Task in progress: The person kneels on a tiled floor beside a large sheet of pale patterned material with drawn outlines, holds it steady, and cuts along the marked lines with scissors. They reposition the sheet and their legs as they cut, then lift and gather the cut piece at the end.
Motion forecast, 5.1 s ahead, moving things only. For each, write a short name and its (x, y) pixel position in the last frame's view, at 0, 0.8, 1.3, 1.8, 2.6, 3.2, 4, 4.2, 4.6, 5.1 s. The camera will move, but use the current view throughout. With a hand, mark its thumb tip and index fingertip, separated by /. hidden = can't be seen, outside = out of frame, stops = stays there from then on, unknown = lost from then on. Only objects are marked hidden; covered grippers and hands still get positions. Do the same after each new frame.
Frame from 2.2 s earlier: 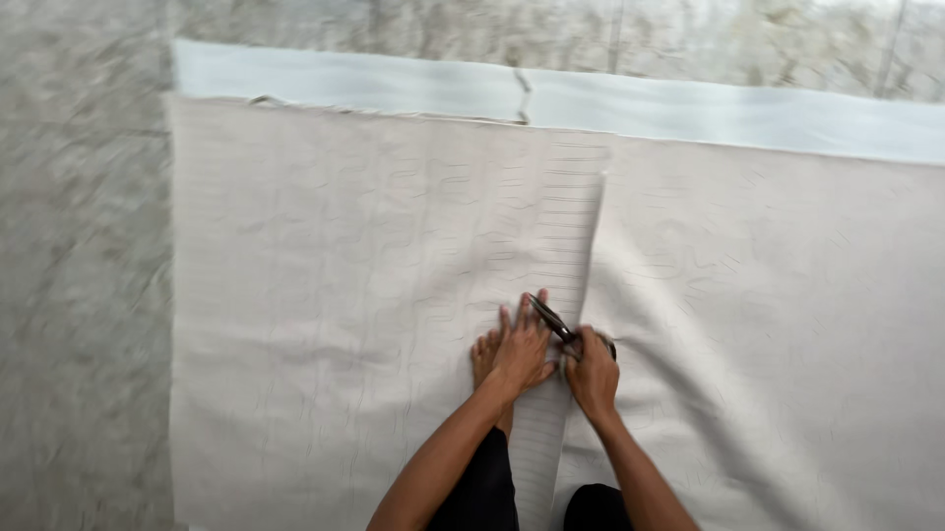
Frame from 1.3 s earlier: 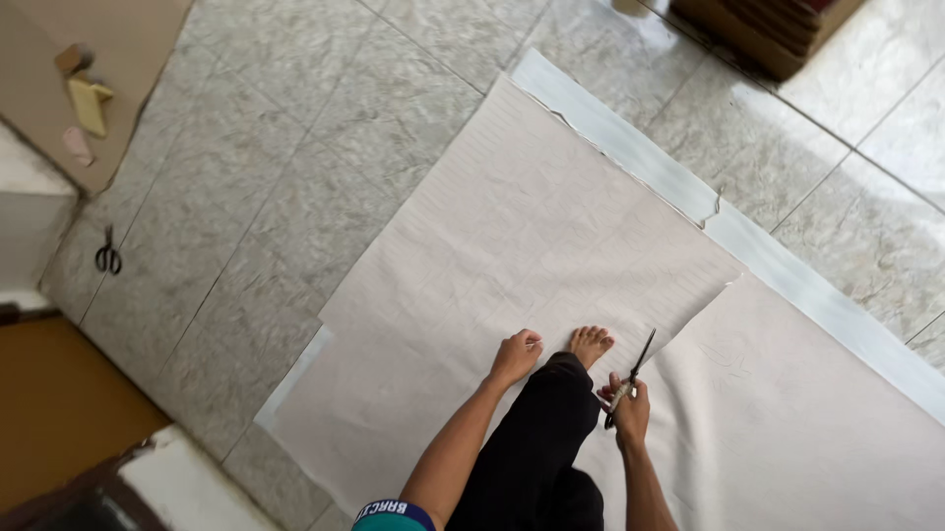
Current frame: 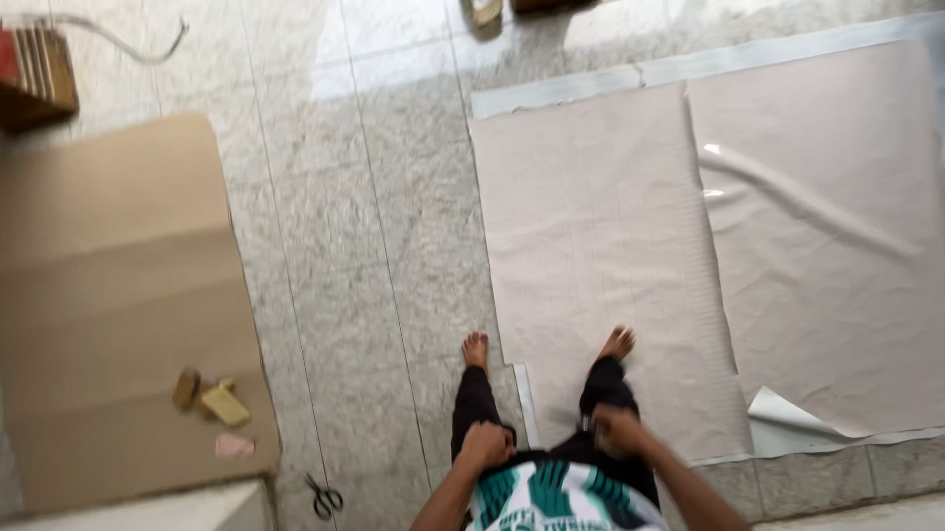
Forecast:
large metal scissors with wrapped handle: (594, 425) outside (540, 374) (477, 342) (487, 334) stops
left hand: (529, 452)/(519, 448) (413, 493)/(407, 483) (529, 368)/(524, 359) (496, 334)/(492, 339) (506, 334)/(500, 332) stops
right hand: (585, 422)/(578, 413) outside (528, 374)/(543, 367) (496, 406)/(502, 389) (510, 369)/(528, 365) (503, 366)/(523, 370) (502, 360)/(521, 349) stops

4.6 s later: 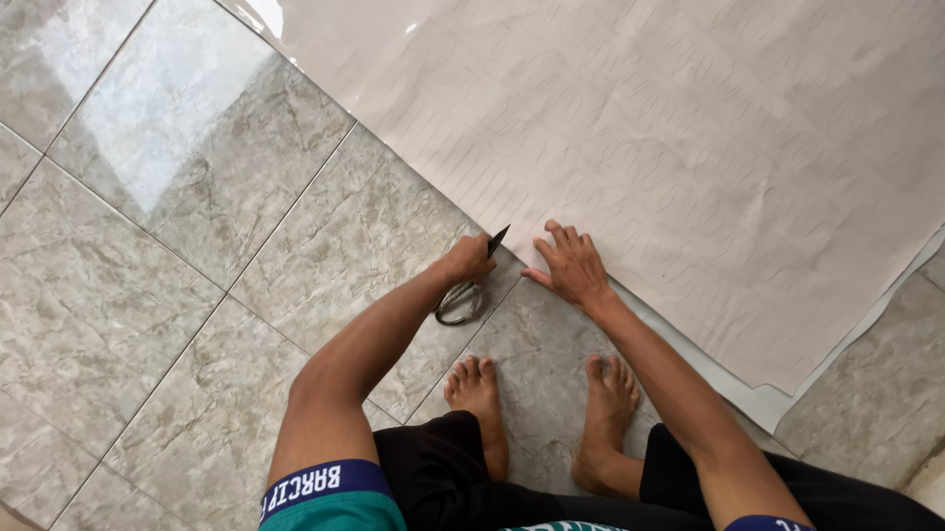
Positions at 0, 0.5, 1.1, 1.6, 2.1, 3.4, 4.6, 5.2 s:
large metal scissors with wrapped handle: (474, 271) (473, 271) (467, 266) (459, 266) (456, 267) (410, 211) (416, 204) (460, 282)
large pale patterned sheet: (664, 125) (664, 125) (664, 125) (664, 125) (664, 125) (664, 125) (664, 125) (641, 131)
left hand: (502, 258)/(492, 243) (498, 256)/(490, 246) (492, 252)/(491, 250) (479, 244)/(478, 242) (478, 244)/(476, 242) (409, 165)/(418, 186) (427, 163)/(426, 176) (431, 166)/(432, 173)
right hand: (513, 269)/(531, 232) (516, 275)/(539, 243) (487, 259)/(494, 199) (478, 249)/(487, 202) (462, 246)/(479, 201) (427, 189)/(451, 185) (421, 244)/(429, 207) (447, 294)/(465, 278)

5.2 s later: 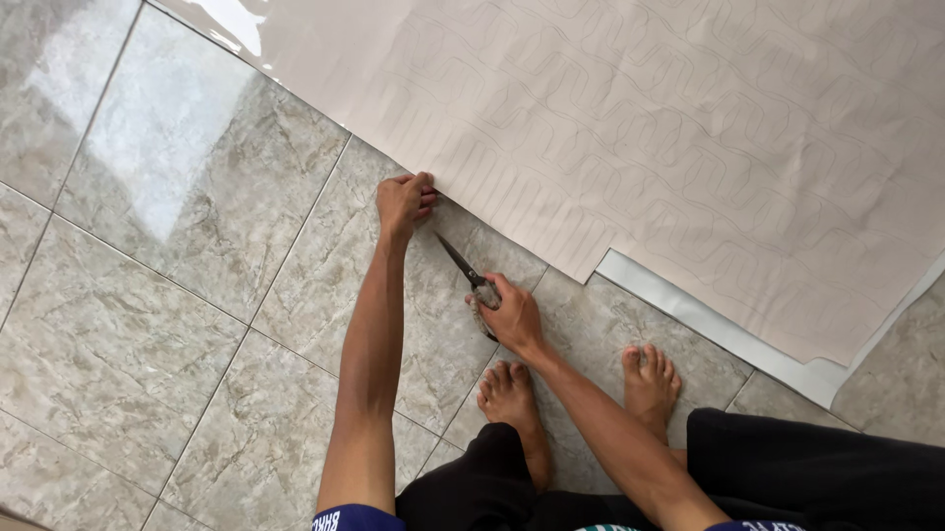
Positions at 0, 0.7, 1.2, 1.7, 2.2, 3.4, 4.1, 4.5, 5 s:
large metal scissors with wrapped handle: (478, 283) (452, 258) (449, 250) (429, 230) (490, 291) stops
large pale patterned sheet: (664, 118) (636, 93) (633, 90) (621, 87) (646, 120) stops
left hand: (433, 166)/(434, 174) (432, 164)/(435, 173) (432, 163)/(435, 172) (432, 161)/(435, 172) (429, 169)/(431, 183) (474, 190)/(420, 165) (482, 200)/(428, 165) (481, 209)/(432, 168) (487, 213)/(437, 172)
right hand: (466, 297)/(482, 277) (446, 250)/(445, 276) (446, 237)/(438, 265) (425, 213)/(415, 245) (487, 319)/(500, 283) (544, 277)/(560, 238) (529, 270)/(551, 239) (528, 272)/(551, 250) (569, 291)/(595, 259)

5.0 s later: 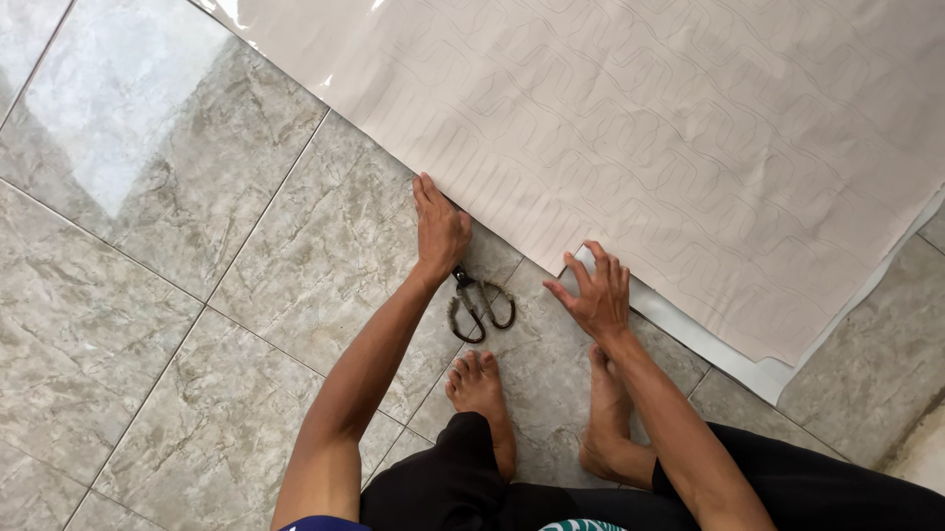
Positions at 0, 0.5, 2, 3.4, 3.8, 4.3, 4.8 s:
left hand: (465, 201)/(416, 155) (469, 225)/(447, 168) (488, 237)/(449, 173) (465, 221)/(448, 171) (461, 212)/(449, 170) (461, 212)/(448, 173) (449, 211)/(437, 175)
right hand: (541, 285)/(568, 255) (532, 271)/(548, 233) (521, 258)/(535, 220) (480, 212)/(464, 164) (468, 199)/(466, 178) (456, 189)/(441, 160) (431, 174)/(409, 135)

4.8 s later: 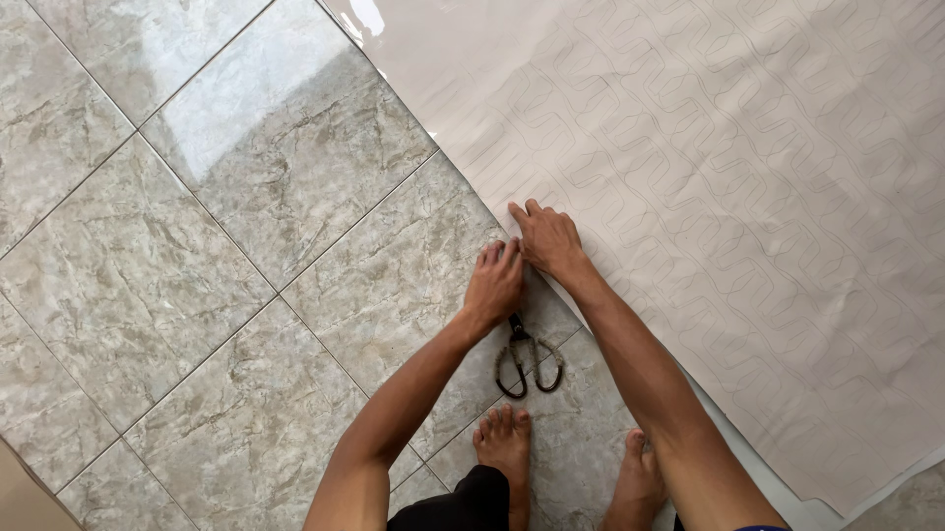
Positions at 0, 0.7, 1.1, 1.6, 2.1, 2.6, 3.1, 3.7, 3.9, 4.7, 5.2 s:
large metal scissors with wrapped handle: (518, 333) (523, 345) (512, 334) (482, 271) (471, 238) (476, 241) (490, 228) (567, 294) (719, 327) (639, 387) (655, 398)
large pale patterned sheet: (723, 170) (701, 183) (691, 194) (673, 191) (663, 191) (656, 190) (660, 183) (717, 180) (735, 195) (742, 235) (736, 235)
left hand: (523, 270)/(521, 235) (489, 188)/(489, 194) (491, 190)/(485, 202) (488, 193)/(481, 204) (482, 202)/(475, 219) (482, 209)/(473, 226) (480, 206)/(473, 222) (533, 202)/(500, 184) (573, 247)/(558, 242) (612, 332)/(611, 322) (604, 338)/(604, 328)
right hand: (516, 233)/(505, 194) (517, 367)/(532, 336) (497, 365)/(527, 327) (490, 252)/(458, 271) (484, 219)/(445, 235) (486, 226)/(454, 243) (501, 209)/(469, 229) (547, 299)/(567, 287) (692, 349)/(720, 339) (668, 382)/(632, 401) (691, 382)/(649, 411)

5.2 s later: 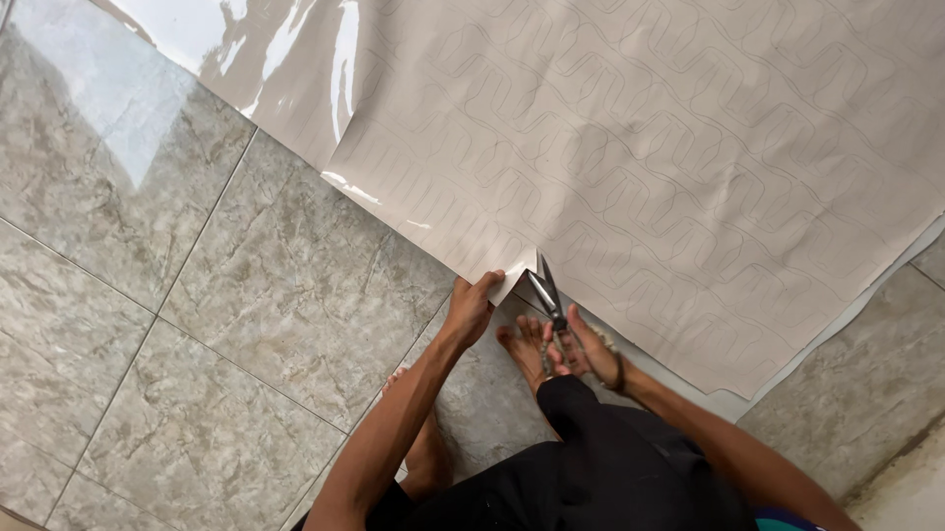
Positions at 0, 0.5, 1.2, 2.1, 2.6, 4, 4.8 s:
large metal scissors with wrapped handle: (560, 320) (565, 269) (547, 254) (490, 205) (460, 185) (410, 146) (504, 219)
large pale patterned sheet: (605, 133) (607, 124) (603, 114) (590, 85) (581, 75) (546, 51) (613, 20)
rectangular strip of pale material: (436, 218) (435, 214) (434, 211) (437, 211) (435, 208) (426, 202) (426, 172)
left hand: (499, 272)/(503, 260) (502, 273)/(502, 259) (488, 261)/(490, 251) (490, 261)/(491, 243) (423, 207)/(417, 196) (422, 212)/(420, 197) (365, 107)/(362, 73)
right hand: (578, 301)/(549, 336) (563, 265)/(569, 291) (541, 251)/(552, 280) (484, 202)/(505, 232) (448, 179)/(466, 208) (398, 134)/(428, 168) (480, 246)/(486, 233)

